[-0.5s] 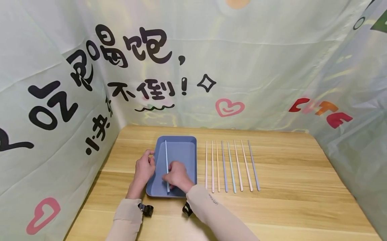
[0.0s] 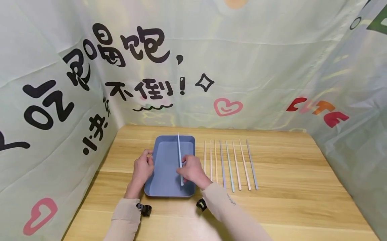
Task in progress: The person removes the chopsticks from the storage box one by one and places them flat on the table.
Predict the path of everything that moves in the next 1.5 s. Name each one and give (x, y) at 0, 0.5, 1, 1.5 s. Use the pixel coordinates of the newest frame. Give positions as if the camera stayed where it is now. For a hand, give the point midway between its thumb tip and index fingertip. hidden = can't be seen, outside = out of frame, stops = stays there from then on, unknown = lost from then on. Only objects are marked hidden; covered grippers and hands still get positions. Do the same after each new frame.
light blue chopstick: (180, 160) (202, 157) (226, 157) (250, 159)
right hand: (183, 169) (204, 166) (230, 165) (253, 167)

